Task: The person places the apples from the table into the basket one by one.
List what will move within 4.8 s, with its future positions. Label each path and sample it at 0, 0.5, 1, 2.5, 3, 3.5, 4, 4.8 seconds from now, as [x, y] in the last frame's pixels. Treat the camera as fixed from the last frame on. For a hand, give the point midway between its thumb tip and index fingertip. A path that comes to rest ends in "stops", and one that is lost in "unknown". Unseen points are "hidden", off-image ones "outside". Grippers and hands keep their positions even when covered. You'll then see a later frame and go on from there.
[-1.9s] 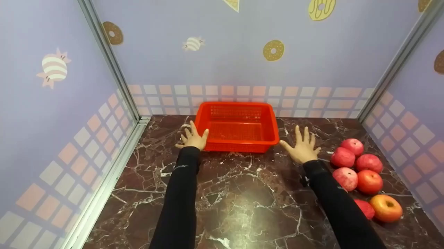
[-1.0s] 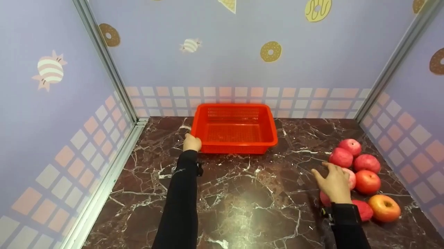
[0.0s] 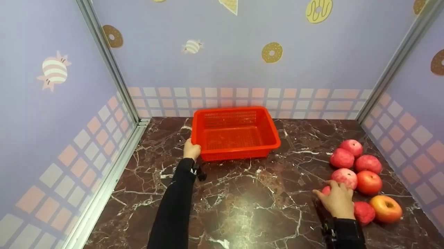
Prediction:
red plastic basket: [234, 133] [237, 138] [242, 146] [253, 161] stops
pinkish-red apple: [333, 196] [331, 196] [330, 196] [324, 164] [302, 145] [285, 136] [281, 144] [279, 147]
left hand: [195, 141] [196, 146] [199, 155] [205, 168] [209, 168] [209, 168] [209, 168] [211, 163]
right hand: [318, 184] [314, 185] [316, 186] [312, 155] [290, 138] [273, 130] [269, 137] [268, 141]

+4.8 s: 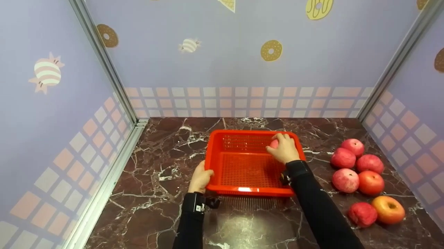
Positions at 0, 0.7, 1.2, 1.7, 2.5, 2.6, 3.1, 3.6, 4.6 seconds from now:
pinkish-red apple: [280, 147] [278, 151] [278, 153] [277, 155] [278, 161] stops
right hand: [268, 141] [267, 147] [266, 149] [265, 151] [261, 148] [261, 146] [261, 143] [264, 140] [279, 137]

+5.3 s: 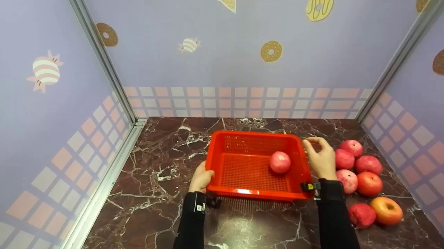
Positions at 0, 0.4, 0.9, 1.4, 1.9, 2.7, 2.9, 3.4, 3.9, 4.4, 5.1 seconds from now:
deep red apple: [361, 215] [361, 215] [361, 215] [361, 215] [361, 215] [354, 211] [354, 211] [354, 211] [352, 206] [347, 194] [337, 182]
right hand: [303, 137] [324, 145] [345, 171] [357, 190] [345, 193] [339, 200] [341, 201] [342, 200] [341, 195] [337, 184] [327, 172]

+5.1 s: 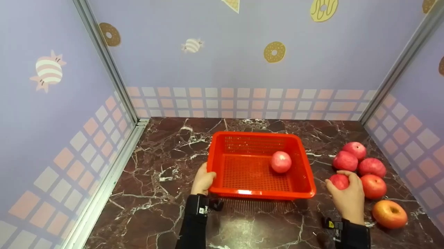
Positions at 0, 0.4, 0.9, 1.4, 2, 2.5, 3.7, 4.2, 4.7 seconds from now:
deep red apple: [341, 185] [330, 175] [313, 150] [284, 135] [262, 140] [260, 150] [259, 161] stops
right hand: [330, 174] [319, 166] [303, 142] [273, 129] [251, 138] [249, 148] [248, 159] stops

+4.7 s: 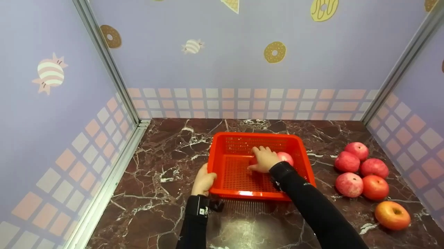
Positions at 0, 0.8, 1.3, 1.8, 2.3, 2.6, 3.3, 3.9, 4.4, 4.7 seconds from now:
right hand: [248, 157] [249, 154] [250, 150] [257, 145] [268, 139] [280, 134] [324, 142] [356, 168] [391, 193] [394, 201]

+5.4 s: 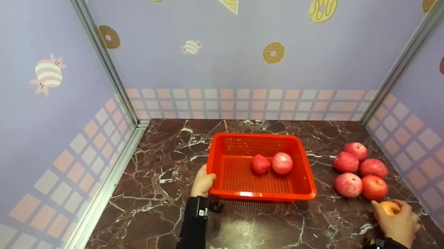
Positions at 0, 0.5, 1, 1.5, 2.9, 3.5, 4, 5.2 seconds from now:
yellow-red apple: [391, 214] [391, 214] [391, 215] [392, 215] [394, 208] [392, 202] [386, 193] [345, 152]
right hand: [384, 199] [383, 201] [384, 201] [387, 202] [395, 195] [393, 187] [386, 178] [341, 139]

